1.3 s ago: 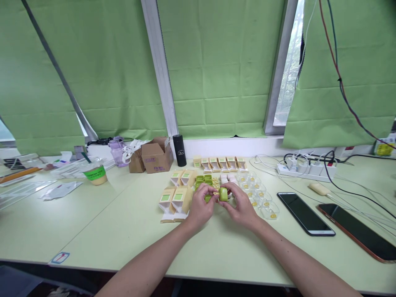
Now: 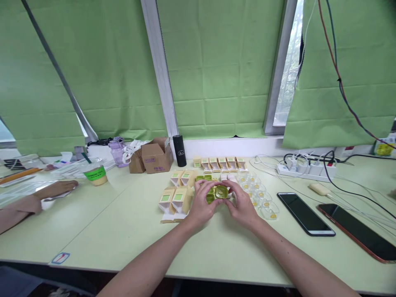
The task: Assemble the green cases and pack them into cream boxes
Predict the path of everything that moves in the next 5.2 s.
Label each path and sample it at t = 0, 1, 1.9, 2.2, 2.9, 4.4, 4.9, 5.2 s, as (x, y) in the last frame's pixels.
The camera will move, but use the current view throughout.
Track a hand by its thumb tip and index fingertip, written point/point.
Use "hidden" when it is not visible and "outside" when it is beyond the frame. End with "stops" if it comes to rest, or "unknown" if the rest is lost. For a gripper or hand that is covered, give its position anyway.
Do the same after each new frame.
green case shell: (221, 192) (220, 194) (221, 196) (221, 196) (221, 195) (207, 181) stops
left hand: (223, 199)/(221, 185) (221, 199)/(222, 187) (220, 200)/(225, 190) (220, 200)/(225, 190) (218, 200)/(222, 188) (209, 186)/(204, 175) (207, 184)/(204, 178) (207, 180)/(205, 185)
right hand: (225, 198)/(221, 183) (226, 195)/(222, 190) (228, 195)/(222, 197) (229, 194)/(223, 197) (228, 194)/(223, 198) (223, 195)/(220, 198) (227, 192)/(221, 195) (219, 217)/(215, 221)

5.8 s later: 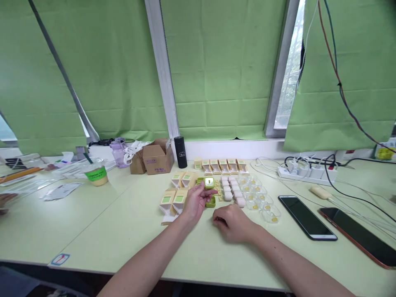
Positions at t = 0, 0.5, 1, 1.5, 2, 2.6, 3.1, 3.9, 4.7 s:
green case shell: (209, 182) (210, 190) (213, 210) stops
left hand: (206, 181)/(204, 188) (210, 189)/(209, 193) (212, 217)/(207, 224) (210, 218)/(205, 223) (211, 217)/(206, 218) (195, 177)/(197, 174) (192, 167)/(193, 161) (198, 168)/(197, 159) (198, 159)/(196, 153)
right hand: (219, 223)/(217, 226) (226, 209)/(226, 214) (233, 193)/(233, 198) (233, 194)/(233, 199) (232, 195)/(232, 200) (244, 182)/(244, 188) (241, 186)/(242, 192) (234, 190)/(235, 198) (238, 187)/(238, 195)

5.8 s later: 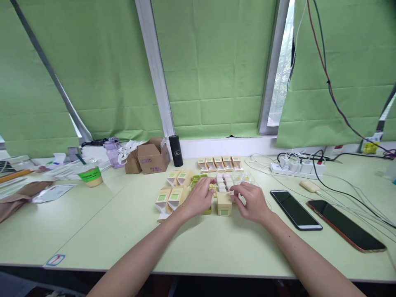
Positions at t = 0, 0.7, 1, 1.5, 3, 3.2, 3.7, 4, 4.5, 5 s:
cream box with green label: (224, 204) (223, 204) (222, 206) (222, 206) (218, 193) stops
left hand: (212, 191)/(218, 186) (211, 199)/(218, 190) (211, 199)/(217, 194) (215, 208)/(219, 189) (215, 200)/(219, 194) (214, 198)/(219, 194) (216, 198)/(221, 194) (217, 199)/(221, 194) (214, 201)/(217, 189) (214, 198)/(216, 187)
right hand: (235, 196)/(232, 194) (238, 207)/(225, 193) (238, 201)/(226, 192) (236, 197)/(227, 192) (227, 200)/(225, 185) (226, 201)/(224, 185) (227, 202)/(224, 186) (227, 203)/(224, 186) (230, 195)/(228, 184) (237, 186)/(236, 178)

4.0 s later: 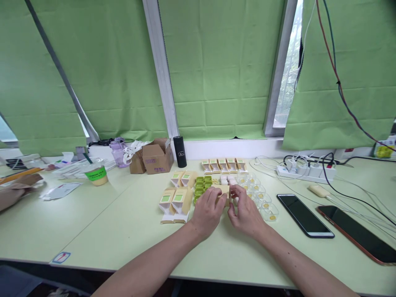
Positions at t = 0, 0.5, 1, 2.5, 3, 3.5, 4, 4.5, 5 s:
cream box with green label: (222, 195) (223, 194) (223, 194) (218, 195) (219, 195) (220, 196) (218, 194) (219, 193) (209, 186)
assembled green case with clear cover: hidden hidden hidden (223, 195) (225, 195) (227, 197) (231, 192) (228, 214) (238, 212)
left hand: (222, 201)/(227, 196) (218, 203)/(222, 191) (219, 200)/(221, 188) (218, 203)/(219, 183) (221, 205)/(223, 186) (221, 204)/(225, 187) (218, 201)/(221, 183) (219, 200)/(227, 188) (206, 191)/(212, 175)
right hand: (232, 205)/(230, 188) (235, 197)/(234, 186) (243, 188)/(242, 179) (231, 202)/(223, 196) (232, 198)/(228, 194) (232, 196)/(231, 197) (236, 189)/(237, 191) (227, 202)/(232, 204) (233, 200)/(238, 203)

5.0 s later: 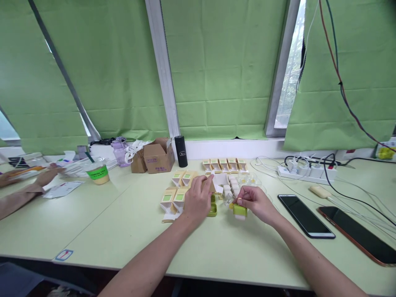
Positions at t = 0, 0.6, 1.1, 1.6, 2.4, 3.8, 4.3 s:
cream box with green label: (211, 186) (210, 179) (210, 179) (212, 181) (214, 183) (219, 181) (219, 182)
assembled green case with clear cover: (239, 211) (235, 208) (230, 207) (231, 210) stops
left hand: (208, 191)/(213, 175) (211, 186)/(206, 171) (205, 181)/(203, 174) (207, 183)/(207, 177) (209, 181)/(208, 174) (218, 190)/(214, 179) (216, 193)/(213, 180)
right hand: (235, 200)/(240, 203) (233, 200)/(233, 202) (232, 197)/(230, 201) (233, 204)/(228, 203) (220, 181)/(219, 181) (222, 186)/(223, 181) (221, 187)/(221, 183)

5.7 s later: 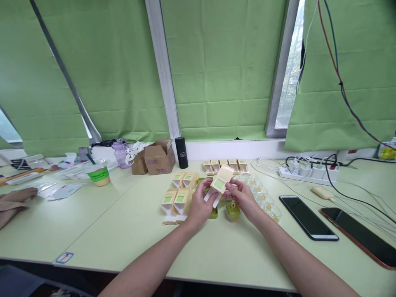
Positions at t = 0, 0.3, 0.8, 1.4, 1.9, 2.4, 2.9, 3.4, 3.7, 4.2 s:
cream box with green label: (221, 181) (223, 181) (220, 181) (219, 181) (221, 182) (221, 182) (226, 176) (228, 187) (227, 185) (221, 180)
left hand: (218, 192)/(214, 182) (214, 189)/(214, 181) (217, 191)/(213, 184) (214, 186)/(211, 182) (211, 185)/(210, 184) (209, 183)/(209, 188) (214, 188)/(213, 188) (215, 196)/(224, 198) (215, 194)/(220, 194) (212, 185)/(209, 186)

